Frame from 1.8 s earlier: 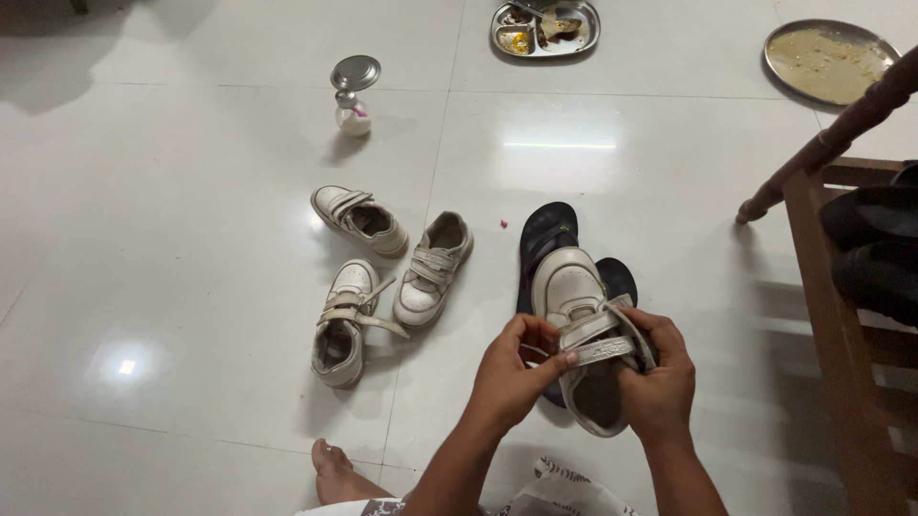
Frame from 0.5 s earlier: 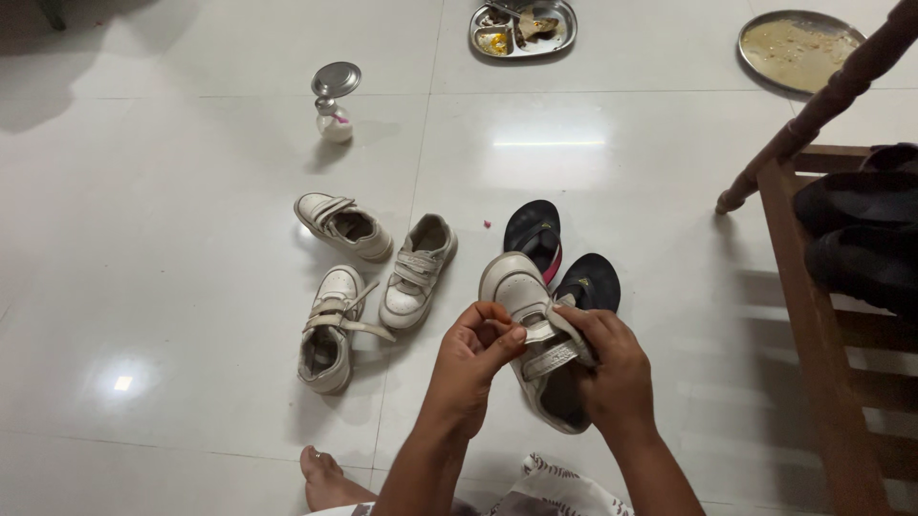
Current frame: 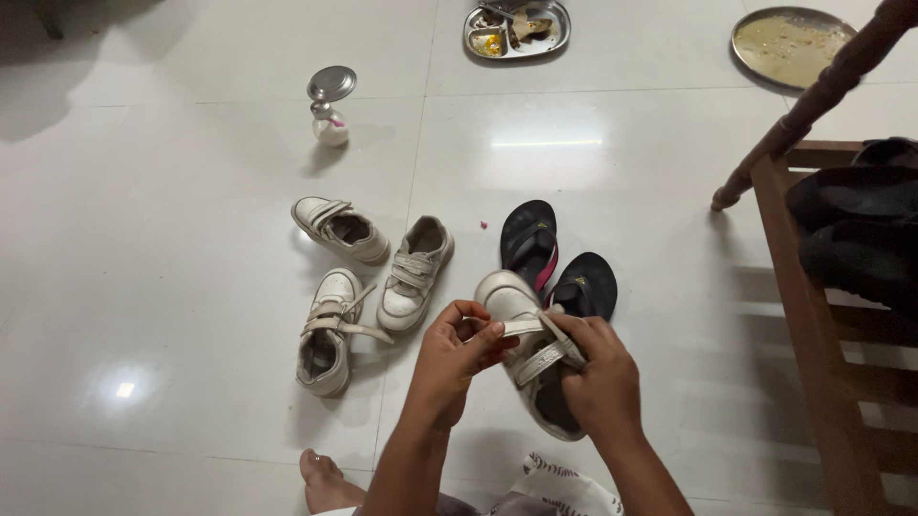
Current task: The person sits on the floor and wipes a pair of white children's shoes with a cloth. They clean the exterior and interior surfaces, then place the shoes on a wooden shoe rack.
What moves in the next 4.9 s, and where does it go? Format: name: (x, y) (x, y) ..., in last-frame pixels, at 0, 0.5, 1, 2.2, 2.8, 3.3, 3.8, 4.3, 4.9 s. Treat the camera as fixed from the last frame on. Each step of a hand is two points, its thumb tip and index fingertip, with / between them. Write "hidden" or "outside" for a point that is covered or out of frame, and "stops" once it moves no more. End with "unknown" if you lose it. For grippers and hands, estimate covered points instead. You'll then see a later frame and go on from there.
white velcro child's shoe: (534, 351) (541, 343) (544, 343) (517, 336) (542, 395) (573, 403) (513, 335) (485, 326) (516, 301)
beige checked cloth: (562, 335) (579, 329) (583, 331) (575, 350) (548, 320) (629, 332) (568, 330) (564, 339) (600, 318)
left hand: (497, 326)/(488, 318) (511, 332)/(515, 324) (521, 332)/(515, 323) (468, 301)/(518, 295) (531, 347)/(544, 338) (562, 352)/(584, 357) (456, 299)/(516, 290) (416, 305)/(467, 282) (527, 334)/(475, 291)
right hand: (570, 360)/(550, 312) (577, 350)/(568, 306) (576, 347)/(573, 310) (560, 344)/(556, 309) (553, 351)/(540, 310) (655, 299)/(639, 290) (573, 335)/(562, 319) (554, 335)/(546, 347) (584, 313)/(589, 299)

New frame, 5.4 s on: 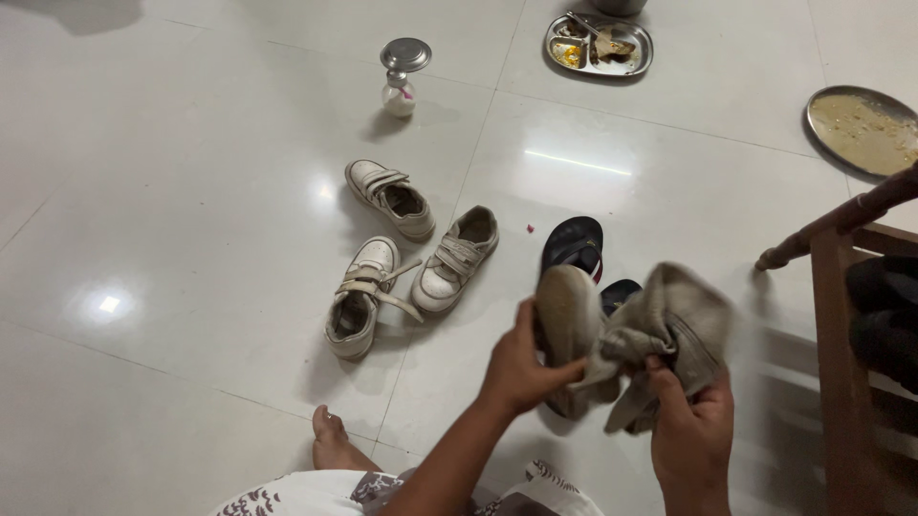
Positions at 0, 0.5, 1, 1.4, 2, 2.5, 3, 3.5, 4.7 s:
white velcro child's shoe: (568, 333) (505, 290) (496, 313) (582, 378) (578, 424) (523, 337) (504, 330) (537, 331) outside
beige checked cloth: (663, 341) (521, 339) (605, 385) (648, 360) (638, 354) (581, 362) (578, 364) (552, 426) (585, 390)
left hand: (589, 365)/(543, 297) (492, 308)/(518, 304) (441, 291)/(478, 276) (544, 319)/(597, 340) (578, 349)/(599, 379) (479, 305)/(534, 303) (461, 313)/(501, 302) (504, 316)/(533, 309) outside/(834, 495)
right hand: (656, 367)/(664, 347) (536, 392)/(512, 344) (602, 377)/(605, 350) (642, 355)/(634, 335) (644, 372)/(642, 331) (576, 373)/(568, 348) (580, 378)/(564, 355) (607, 370)/(605, 340) outside

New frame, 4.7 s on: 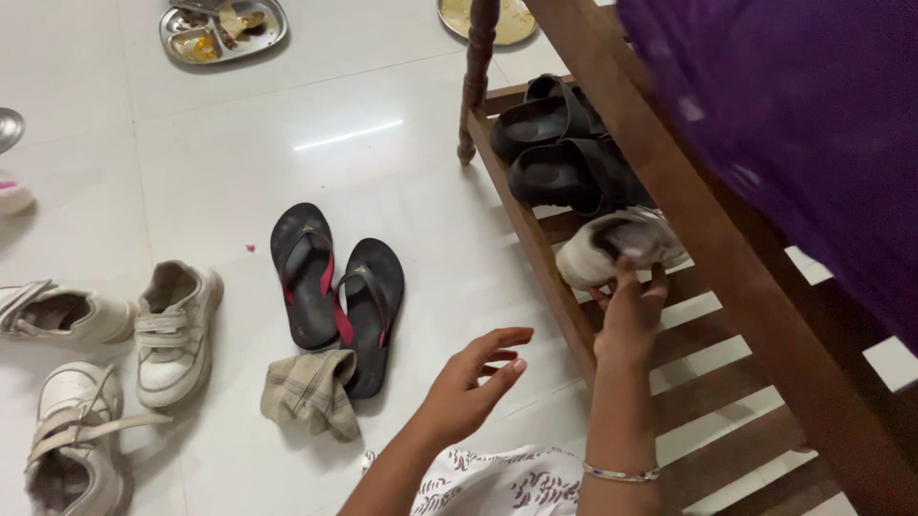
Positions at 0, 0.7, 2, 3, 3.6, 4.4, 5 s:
white velcro child's shoe: (622, 247) (605, 266) stops
white velcro child's shoe: (175, 334) (175, 334) (188, 327) (247, 352) (325, 367) (327, 369) (177, 363)
beige checked cloth: (311, 391) (311, 391) (280, 411) (312, 329) (205, 380) (285, 283) (188, 398)
left hand: (521, 364)/(527, 335) (444, 342)/(450, 318) (228, 348)/(262, 372) (174, 364)/(241, 334) (300, 373)/(309, 355) (263, 360)/(323, 347) (96, 392)/(153, 343)
right hand: (627, 260)/(657, 260) (639, 268)/(681, 282) (195, 342)/(202, 319) (342, 320)/(334, 299) (259, 394)/(216, 392) (320, 306)/(310, 286) (208, 443)/(185, 415)

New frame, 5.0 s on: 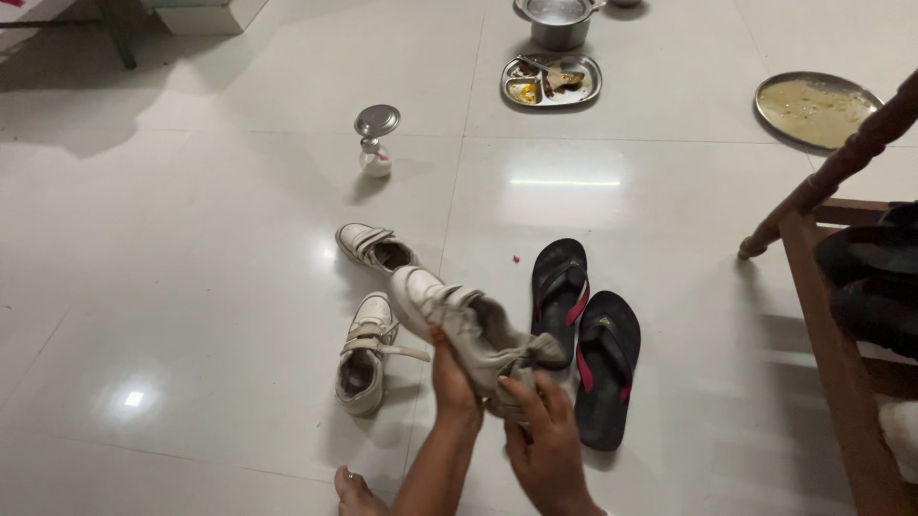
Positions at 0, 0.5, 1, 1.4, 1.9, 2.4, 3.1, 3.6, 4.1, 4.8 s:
white velcro child's shoe: (462, 333) (577, 371) (498, 314) (490, 321) (534, 346) (552, 419) (596, 409) (553, 352) (592, 380) (562, 415)
beige checked cloth: (524, 373) (606, 339) (517, 342) (509, 359) (577, 409) (587, 334) (648, 335) (607, 351) (587, 361) (550, 379)
left hand: (430, 331)/(462, 311) (578, 399)/(542, 343) (488, 349)/(485, 328) (464, 340)/(499, 332) (496, 336)/(537, 334) (534, 368)/(560, 378) (571, 388)/(590, 388) (539, 346)/(538, 334) (584, 434)/(564, 362) (570, 442)/(550, 414)
right hand: (506, 413)/(505, 383) (613, 361)/(614, 326) (515, 404)/(500, 365) (512, 407)/(492, 376) (596, 360)/(579, 336) (561, 374)/(549, 342) (631, 344)/(629, 316) (623, 378)/(622, 353) unknown

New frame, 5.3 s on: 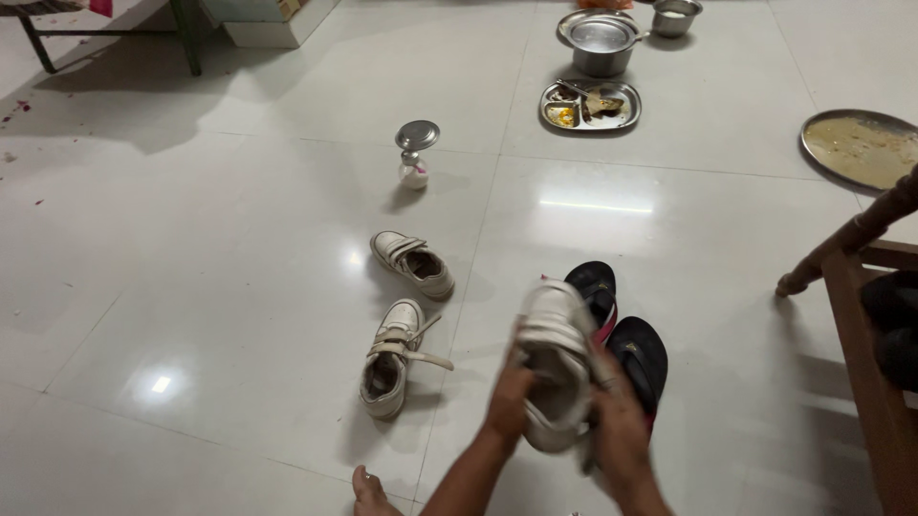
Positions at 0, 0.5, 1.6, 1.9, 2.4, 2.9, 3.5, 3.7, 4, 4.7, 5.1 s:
white velcro child's shoe: (554, 364) (620, 428) (603, 430) (544, 353) (619, 426) (604, 448) (603, 451) (579, 401) (578, 391) (603, 436) (603, 443)
beige checked cloth: (597, 394) (685, 352) (624, 353) (579, 364) (682, 357) (617, 364) (621, 380) (608, 340) (618, 344) (608, 366) (607, 376)
left hand: (529, 375)/(538, 345) (587, 426)/(602, 365) (585, 442)/(593, 378) (525, 371)/(527, 338) (586, 426)/(601, 369) (589, 459)/(595, 389) (589, 466)/(603, 400) (562, 413)/(565, 347) (563, 409)/(564, 338) (600, 459)/(575, 403) (601, 458)/(586, 409)
right hand: (594, 386)/(592, 343) (683, 365)/(678, 344) (635, 380)/(627, 353) (592, 377)/(590, 340) (689, 367)/(677, 340) (635, 386)/(615, 359) (634, 386)/(623, 361) (619, 374)/(619, 340) (624, 374)/(624, 343) (626, 393)/(608, 362) (628, 391)/(620, 362)

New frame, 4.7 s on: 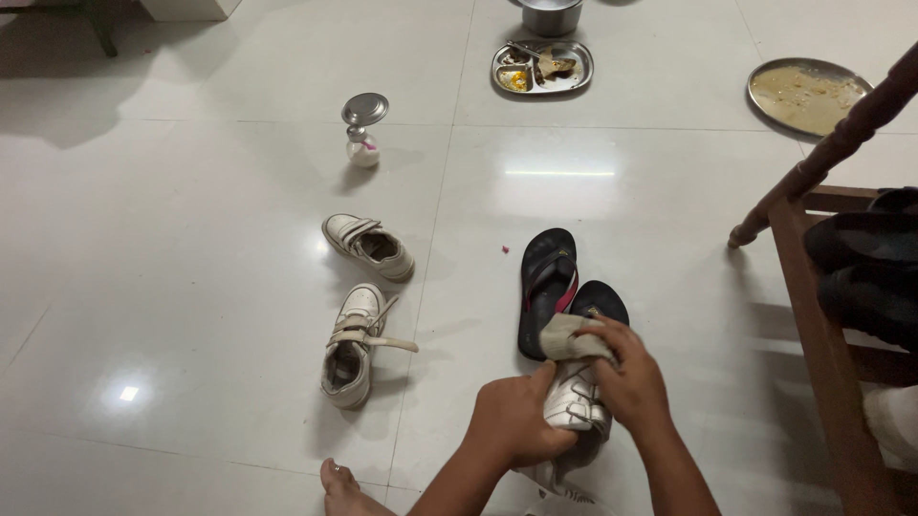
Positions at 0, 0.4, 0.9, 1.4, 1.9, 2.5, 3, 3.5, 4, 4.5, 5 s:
white velcro child's shoe: (571, 409) (570, 416) (494, 333) (555, 419) (533, 354) (575, 399) (547, 367) (530, 323) (479, 321) (534, 375) (441, 334)
beige checked cloth: (574, 338) (573, 348) (535, 387) (539, 361) (573, 316) (621, 331) (589, 311) (590, 398) (527, 355) (563, 314) (490, 346)
left hand: (568, 432)/(543, 377) (568, 432)/(553, 383) (476, 337)/(470, 291) (557, 411)/(534, 399) (505, 360)/(511, 318) (551, 400)/(563, 354) (522, 367)/(520, 324) (506, 341)/(493, 307) (513, 335)/(450, 307) (540, 355)/(498, 318) (404, 321)/(429, 303)
right hand: (592, 364)/(574, 334) (594, 361)/(585, 332) (546, 372)/(539, 346) (582, 367)/(561, 344) (578, 350)/(581, 317) (630, 338)/(618, 315) (588, 340)/(588, 309) (581, 359)/(560, 332) (519, 385)/(540, 358) (566, 355)/(566, 317) (511, 397)/(509, 358)

